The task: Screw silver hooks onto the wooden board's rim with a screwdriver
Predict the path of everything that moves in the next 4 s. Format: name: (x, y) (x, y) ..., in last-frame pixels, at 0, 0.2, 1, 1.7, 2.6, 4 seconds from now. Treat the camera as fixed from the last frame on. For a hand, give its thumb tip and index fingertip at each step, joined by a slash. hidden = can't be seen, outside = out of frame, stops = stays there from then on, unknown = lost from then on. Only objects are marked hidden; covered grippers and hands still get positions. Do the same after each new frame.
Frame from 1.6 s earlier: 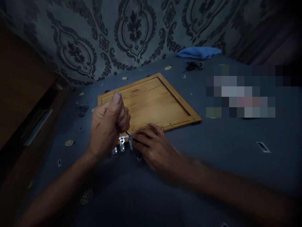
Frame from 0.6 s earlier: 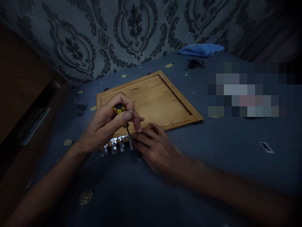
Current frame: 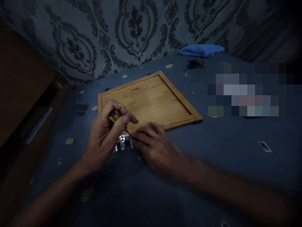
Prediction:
yellow and black screwdriver: (118, 122) (121, 124) (117, 123) (124, 120) (126, 125) (120, 126)
left hand: (131, 113)/(127, 118) (131, 124)/(131, 121) (132, 121)/(119, 120) (138, 116)/(139, 114) (137, 92)/(137, 109) (120, 85)/(121, 105)

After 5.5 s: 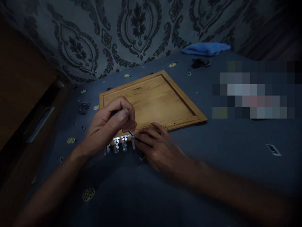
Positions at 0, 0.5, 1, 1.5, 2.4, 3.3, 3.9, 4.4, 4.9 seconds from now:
left hand: (131, 107)/(132, 122) (138, 117)/(135, 128) (129, 123)/(127, 122) (132, 124)/(125, 122) (131, 123)/(121, 123) (126, 123)/(119, 122) (125, 130)/(125, 123) (126, 126)/(120, 123) (125, 126)/(121, 122)

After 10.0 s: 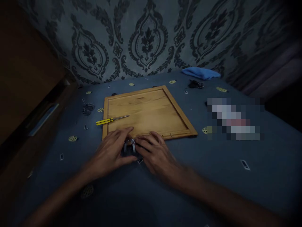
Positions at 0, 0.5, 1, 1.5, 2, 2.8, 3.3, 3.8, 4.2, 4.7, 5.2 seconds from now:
left hand: (135, 157)/(133, 129) (134, 151)/(133, 128) (134, 152)/(132, 130) (132, 152)/(132, 131) (131, 152)/(133, 131) (113, 128)/(110, 120) (91, 115)/(89, 114) (84, 119)/(82, 116) (87, 125)/(86, 122) (84, 123)/(82, 125) (88, 121)/(87, 120)

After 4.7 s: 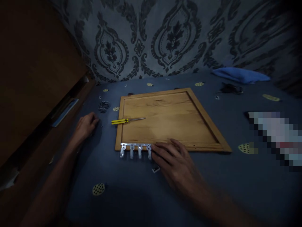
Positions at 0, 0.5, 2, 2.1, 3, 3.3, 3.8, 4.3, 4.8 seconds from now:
left hand: (99, 120)/(97, 121) (105, 119)/(103, 118) (147, 142)/(148, 145) (148, 143)/(148, 146) (151, 145)/(155, 149) (152, 146)/(152, 150) (153, 147)/(154, 150) (153, 146)/(153, 151) (154, 146)/(151, 150)

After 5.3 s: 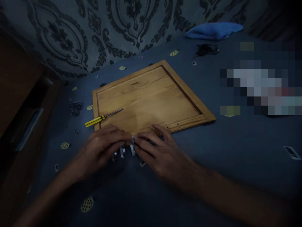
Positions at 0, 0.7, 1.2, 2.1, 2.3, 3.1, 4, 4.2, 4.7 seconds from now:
yellow and black screwdriver: (103, 117) (103, 117) (102, 118) (90, 116) (79, 119) (112, 136) (114, 137) stops
left hand: (124, 141)/(134, 139) (122, 145)/(137, 144) (101, 124)/(105, 118) (80, 117)/(78, 113) (53, 118)/(50, 115) (104, 138)/(105, 128) (106, 140)/(109, 130) (106, 141)/(110, 129) (110, 142)/(111, 132)

